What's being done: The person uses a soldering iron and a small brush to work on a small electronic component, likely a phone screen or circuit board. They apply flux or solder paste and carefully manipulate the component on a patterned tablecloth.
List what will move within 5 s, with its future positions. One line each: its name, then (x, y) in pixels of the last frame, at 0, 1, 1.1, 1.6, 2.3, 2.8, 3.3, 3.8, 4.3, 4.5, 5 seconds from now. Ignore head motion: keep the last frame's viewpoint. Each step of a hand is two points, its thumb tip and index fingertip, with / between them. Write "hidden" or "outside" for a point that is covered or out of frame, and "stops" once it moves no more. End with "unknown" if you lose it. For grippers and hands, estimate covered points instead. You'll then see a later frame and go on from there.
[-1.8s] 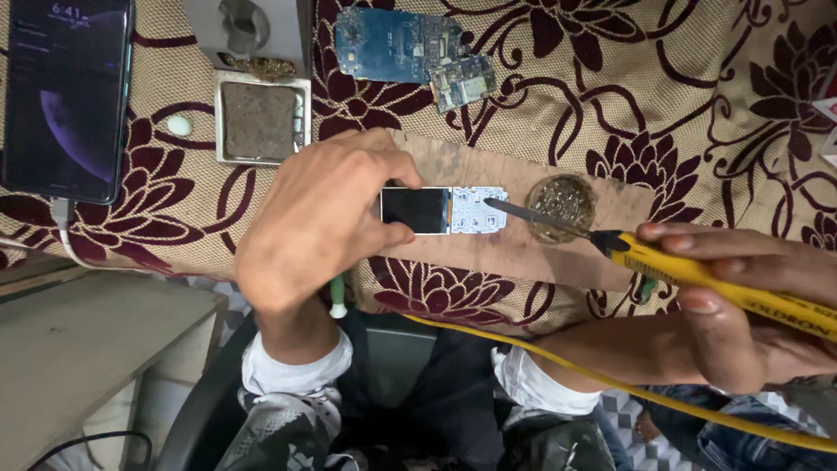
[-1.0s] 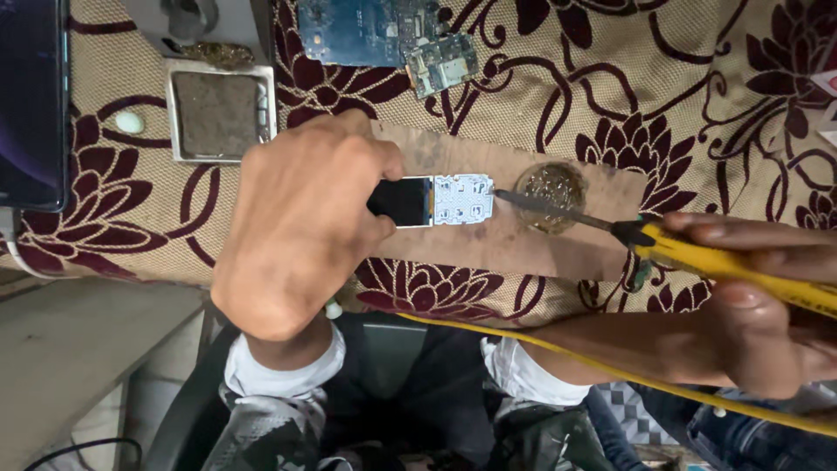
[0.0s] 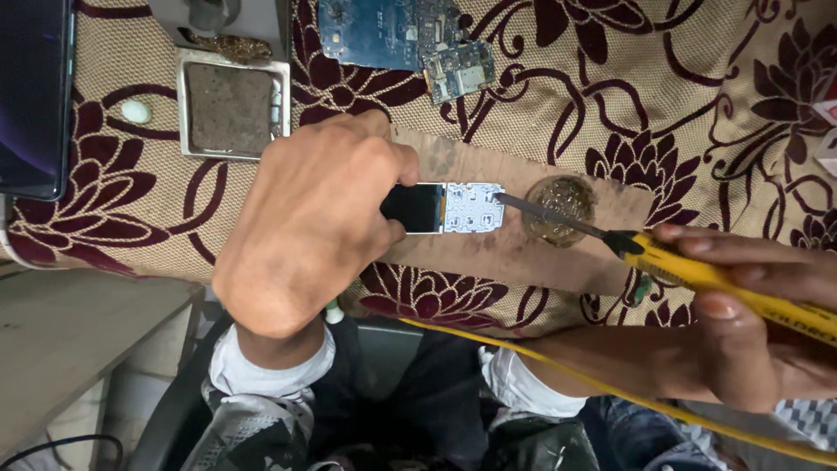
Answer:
yellow soldering iron: (687, 271) (678, 263) (677, 261) (673, 259) (677, 255) (681, 254) (682, 248) (688, 230) (685, 239) (689, 246) (688, 246)
left hand: (393, 224)/(405, 182) (405, 225)/(413, 170) (395, 228)/(401, 177) (404, 225)/(408, 170) (405, 226)/(407, 188) (411, 220)/(413, 172) (418, 209)/(417, 164) (396, 224)/(402, 183) (414, 218)/(412, 173) (396, 222)/(403, 184) (416, 213)/(419, 164)
right hand: (734, 286)/(736, 280) (703, 278)/(708, 271) (700, 276)/(705, 275) (689, 277)/(706, 268) (697, 267)/(711, 262) (700, 261)/(709, 258) (689, 262)/(696, 256) (704, 234)/(724, 228) (703, 257)/(712, 244) (703, 258)/(702, 233) (717, 252)/(734, 249)

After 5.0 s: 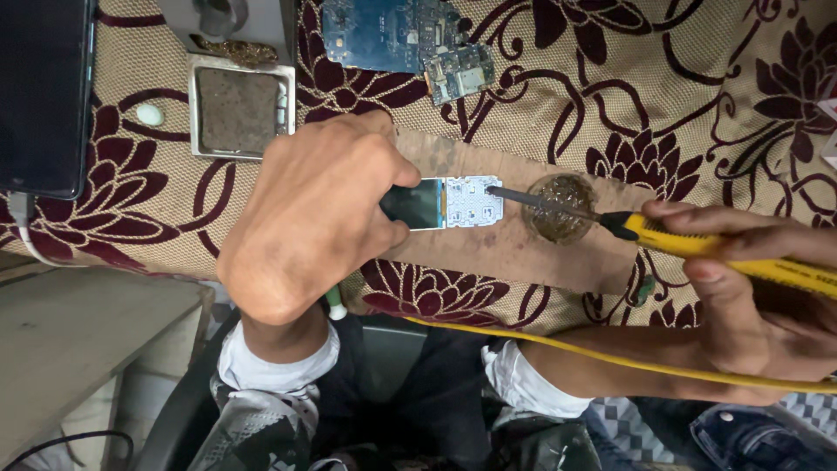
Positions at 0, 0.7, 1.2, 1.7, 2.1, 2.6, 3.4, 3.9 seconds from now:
yellow soldering iron: (680, 243) (678, 235) (685, 252) (684, 253) (683, 256) (682, 257) (680, 258) (683, 266)
left hand: (410, 216)/(412, 167) (417, 214)/(416, 180) (416, 216)/(408, 180) stops
right hand: (709, 249)/(725, 246) (699, 249)/(715, 244) (710, 269)/(710, 272) (720, 266)/(729, 265) (721, 257)/(725, 265) (709, 269)/(728, 266) (717, 271)/(721, 269) (719, 292)/(726, 283)

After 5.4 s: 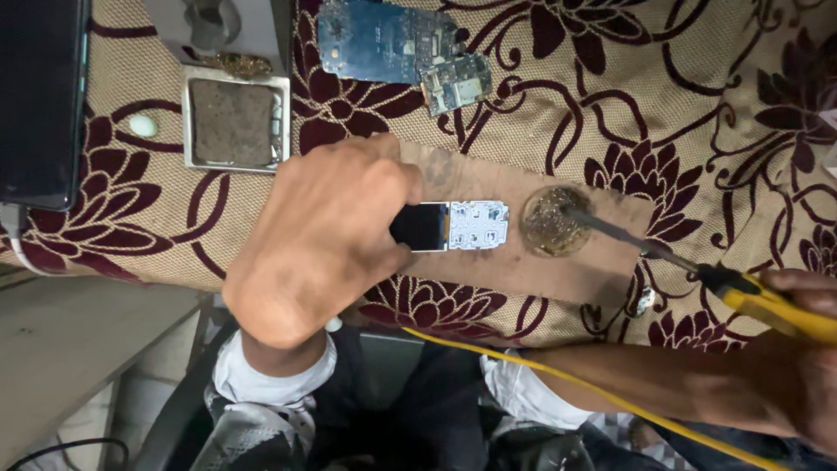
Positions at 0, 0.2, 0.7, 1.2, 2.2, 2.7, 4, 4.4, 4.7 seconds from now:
yellow soldering iron: (772, 307) (771, 320) (758, 306) (747, 304) (736, 287) (737, 278) (188, 252) (143, 120) (182, 103)
phone circuit board with screen: (445, 226) (441, 227) (436, 219) (440, 222) (437, 217) (393, 211) stops
green and white screwdriver: (333, 323) (333, 323) (333, 323) (333, 323) (333, 323) (333, 323) (184, 303) (101, 343) outside
left hand: (412, 224)/(411, 198) (405, 248)/(407, 202) (388, 245)/(395, 198) (399, 245)/(405, 217) (403, 237)/(408, 172) (261, 291)/(245, 267) (264, 329)/(214, 306) (173, 359)/(151, 321) outside
right hand: (833, 351)/(804, 311) outside/(812, 322) outside/(805, 310) (822, 337)/(795, 314) (783, 301)/(772, 289) (758, 299)/(784, 279) (177, 212)/(150, 215) (172, 151)/(118, 97) (276, 156)/(238, 74)

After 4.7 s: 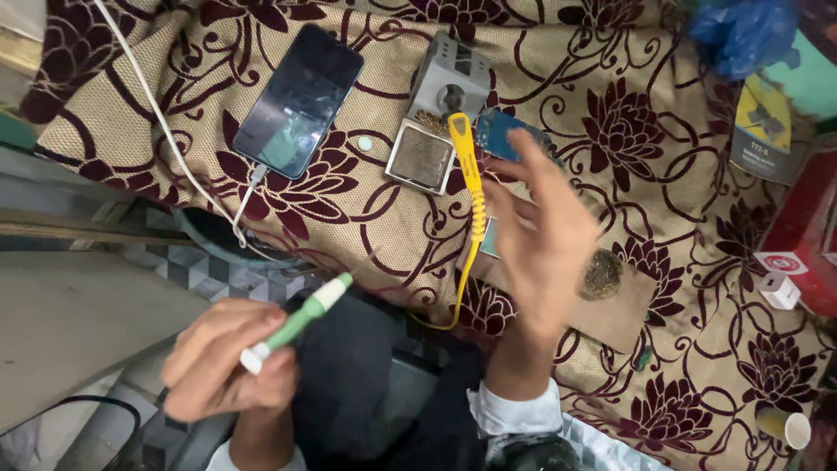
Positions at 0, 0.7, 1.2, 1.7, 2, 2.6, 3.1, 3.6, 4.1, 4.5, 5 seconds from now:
phone circuit board with screen: (494, 238) (494, 238) (494, 238) (494, 238) (494, 238) (531, 273) (531, 273) (530, 268) (538, 263) (531, 266) (524, 269)
green and white screwdriver: (311, 309) (635, 388) (713, 285) (702, 275) (671, 274) (626, 269) (611, 282) (706, 365) (723, 370) (641, 334) (594, 347)
left hand: (283, 345)/(266, 307) (602, 409)/(598, 366) (473, 246)/(465, 194) (483, 248)/(466, 193) (515, 303)/(536, 257) (498, 292)/(519, 258) (496, 290)/(519, 264) (504, 275)/(513, 268) (511, 280)/(539, 244) (500, 275)/(516, 262) (500, 276)/(510, 267)
right hand: (495, 193)/(523, 146) (578, 388)/(596, 343) (699, 289)/(760, 273) (693, 276)/(757, 259) (664, 271)/(730, 256) (618, 273)/(656, 262) (607, 293)/(621, 288) (693, 365)/(687, 353) (761, 392)/(747, 364) (644, 354)/(649, 344) (588, 350)/(601, 352)

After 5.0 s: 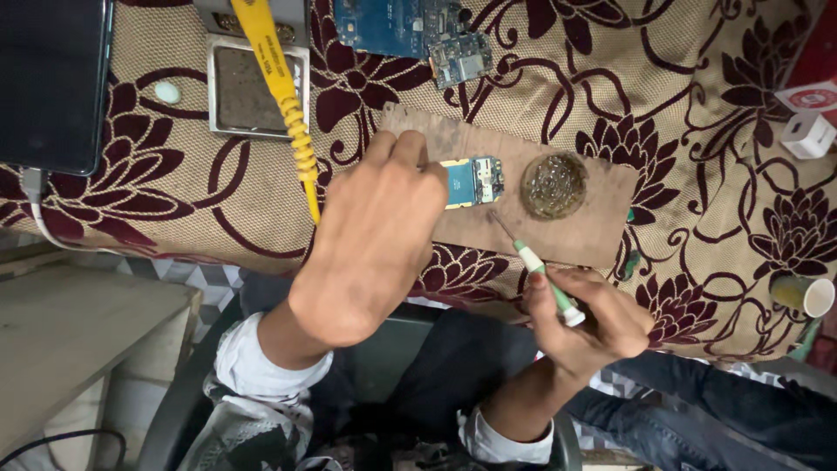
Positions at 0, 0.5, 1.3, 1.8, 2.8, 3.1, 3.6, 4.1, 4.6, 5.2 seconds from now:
phone circuit board with screen: (450, 184) (457, 183) (451, 208) (446, 207) (445, 231) (447, 227) (445, 237) (443, 236) (445, 266) (444, 267)
green and white screwdriver: (539, 271) (550, 272) (504, 251) (493, 242) (495, 270) (499, 266) (508, 247) (514, 238) (519, 188) (525, 260)
left hand: (409, 204)/(418, 190) (432, 216)/(446, 195) (431, 245)/(419, 237) (413, 272)/(425, 277) (422, 271)/(431, 292) (429, 270)/(433, 287) (427, 266)/(435, 281) (428, 266)/(434, 284) (415, 280)/(412, 302) (411, 281)/(407, 298)
right hand: (542, 268)/(560, 267) (554, 280)/(574, 275) (502, 252)/(519, 243) (494, 246)/(508, 240) (497, 264)/(507, 261) (503, 265)/(513, 261) (520, 247)/(520, 238) (534, 223)/(531, 233) (529, 168)/(533, 169) (539, 256)/(538, 254)

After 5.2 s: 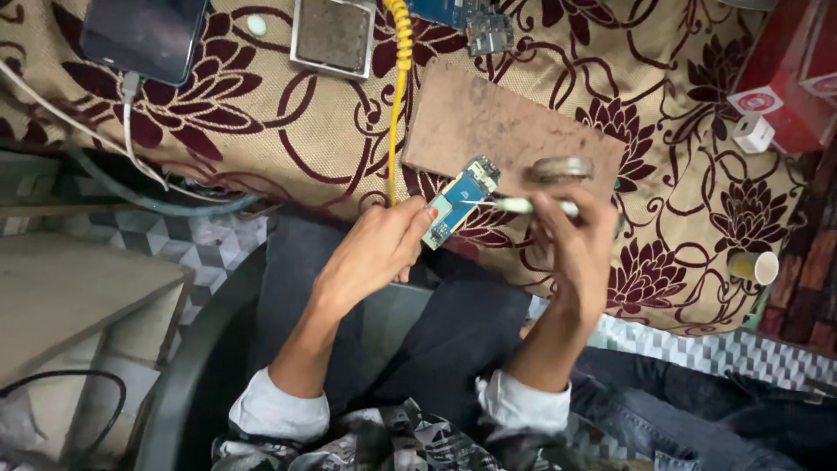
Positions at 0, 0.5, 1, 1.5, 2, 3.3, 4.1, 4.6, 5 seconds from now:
phone circuit board with screen: (459, 201) (460, 180) (462, 179) (462, 174) (460, 169) (461, 167) (461, 184) stops
green and white screwdriver: (526, 205) (587, 216) (521, 204) (508, 188) (500, 183) (488, 186) (500, 190) (495, 186) (495, 185)
left hand: (430, 213)/(423, 235) (443, 201)/(443, 227) (450, 196)/(447, 223) (447, 190)/(445, 219) (445, 186)/(442, 217) (446, 187)/(440, 206) (442, 173)/(433, 203) (454, 175)/(451, 198) (450, 171)/(446, 201)
right hand: (538, 200)/(536, 201) (596, 215)/(604, 216) (521, 209)/(536, 192) (518, 201)/(523, 180) (509, 195)/(516, 179) (485, 189)/(499, 174) (508, 195)/(513, 181) (500, 189)/(502, 183) (512, 191)/(529, 194)

